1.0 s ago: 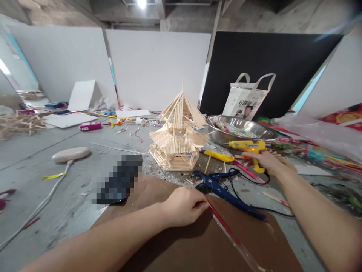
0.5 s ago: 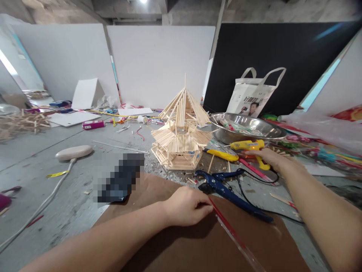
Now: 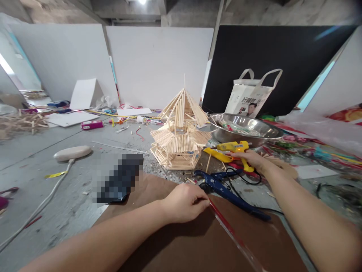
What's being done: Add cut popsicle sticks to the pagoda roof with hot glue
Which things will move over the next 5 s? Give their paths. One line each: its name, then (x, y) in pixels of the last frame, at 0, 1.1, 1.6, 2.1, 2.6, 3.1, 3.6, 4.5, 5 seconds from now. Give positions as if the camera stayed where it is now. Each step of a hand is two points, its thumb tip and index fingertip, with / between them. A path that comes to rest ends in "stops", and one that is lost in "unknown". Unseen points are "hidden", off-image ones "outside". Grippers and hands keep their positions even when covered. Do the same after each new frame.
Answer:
cut wooden stick: hidden (191, 214) (191, 214) (191, 214) (196, 218) (189, 185) (181, 154) (175, 128) (175, 128)
left hand: (207, 200)/(208, 207) (192, 183)/(193, 179) (192, 182)/(193, 179) (192, 180)/(192, 180) (191, 219)/(189, 217) (192, 186)/(195, 185) (183, 148)/(184, 159) (174, 121)/(177, 128) (174, 122)/(176, 129)

